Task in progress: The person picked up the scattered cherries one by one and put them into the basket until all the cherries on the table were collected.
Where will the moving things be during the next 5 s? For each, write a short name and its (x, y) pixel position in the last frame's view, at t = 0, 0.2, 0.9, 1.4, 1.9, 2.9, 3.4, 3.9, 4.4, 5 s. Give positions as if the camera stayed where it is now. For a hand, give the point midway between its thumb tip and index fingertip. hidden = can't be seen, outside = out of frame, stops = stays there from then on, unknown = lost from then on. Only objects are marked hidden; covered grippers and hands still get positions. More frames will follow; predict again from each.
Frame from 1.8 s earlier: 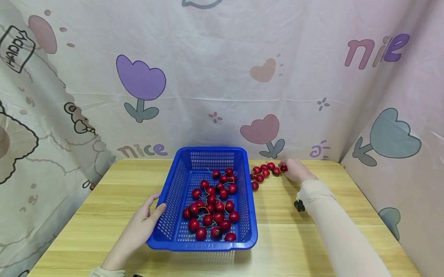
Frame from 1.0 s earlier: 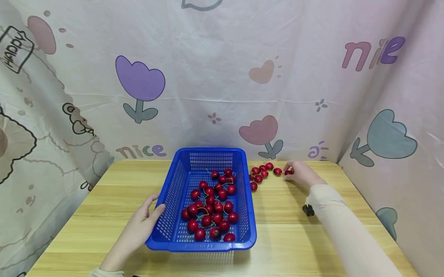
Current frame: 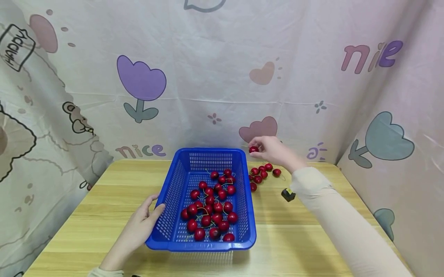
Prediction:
red cherry: (253, 149) (240, 150) (206, 164) (206, 170) (205, 177) stops
red cherry: (253, 187) (253, 187) (253, 187) (253, 187) (253, 187) (253, 187) (253, 186) (254, 187) (260, 174) (240, 155)
right hand: (245, 152) (231, 153) (197, 170) (193, 173) (214, 159) (250, 183) (247, 189) (249, 190) (254, 176) (235, 158)

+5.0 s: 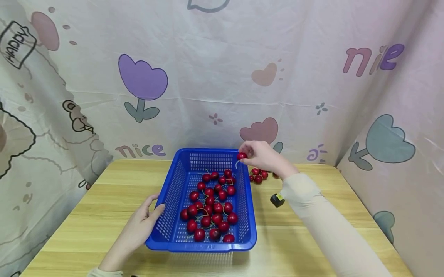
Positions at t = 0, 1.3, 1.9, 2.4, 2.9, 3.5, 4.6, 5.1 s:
red cherry: (241, 156) (207, 181) stops
red cherry: (276, 175) (276, 175) (276, 175) (276, 175) (276, 175) (277, 172) (278, 163) (252, 155)
right hand: (236, 159) (213, 170) (241, 160) (258, 161) (272, 169) (271, 174) (272, 166) (245, 157)

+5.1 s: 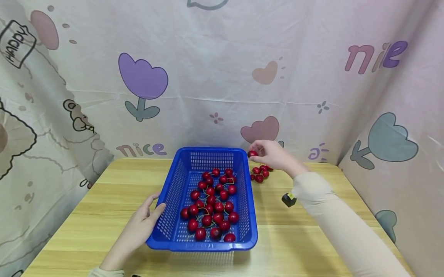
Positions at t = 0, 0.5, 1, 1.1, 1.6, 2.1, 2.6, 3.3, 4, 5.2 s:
red cherry: (253, 154) (227, 160) (215, 168) (214, 170) (211, 174) (215, 184) stops
red cherry: (270, 168) (270, 168) (270, 168) (270, 168) (270, 168) (270, 168) (270, 168) (270, 168) (268, 168) (281, 176)
right hand: (246, 156) (219, 161) (207, 173) (205, 175) (202, 179) (212, 166) (239, 153) (264, 163) (262, 171) (273, 179)

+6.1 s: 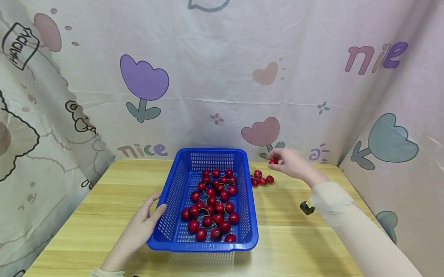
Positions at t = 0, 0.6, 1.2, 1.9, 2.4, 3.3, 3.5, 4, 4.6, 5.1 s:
red cherry: (273, 162) (226, 164) (201, 181) (200, 185) stops
red cherry: (270, 179) (270, 179) (270, 179) (270, 179) (270, 179) (270, 179) (270, 179) (269, 175) (273, 165) (254, 148)
right hand: (265, 164) (215, 169) (188, 187) (207, 172) (227, 163) (262, 170) (264, 175) (265, 181) (269, 170) (249, 151)

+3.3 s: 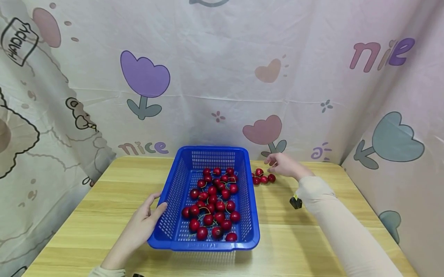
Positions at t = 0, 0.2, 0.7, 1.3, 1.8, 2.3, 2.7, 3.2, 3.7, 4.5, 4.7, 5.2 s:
red cherry: (271, 178) (271, 178) (271, 176) (276, 165) (256, 146) (208, 153) (193, 176) (199, 189) stops
right hand: (263, 169) (266, 174) (266, 180) (270, 169) (250, 150) (200, 156) (185, 181) (188, 180) (216, 158) (254, 171) (258, 178) (260, 183)

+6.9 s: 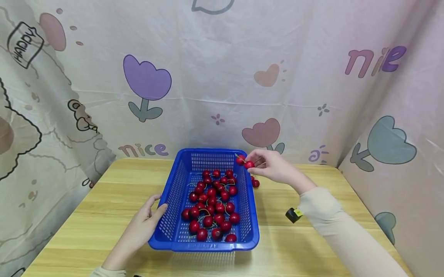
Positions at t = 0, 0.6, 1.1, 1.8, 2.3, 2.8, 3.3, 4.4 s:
pair of red cherries: (245, 162) (219, 188) (212, 199) stops
red cherry: (255, 183) (255, 183) (255, 183) (255, 183) (255, 183) (255, 183) (255, 181) (261, 168)
right hand: (243, 168) (218, 192) (211, 201) (228, 178) (248, 166) (253, 175) (251, 184) (257, 172)

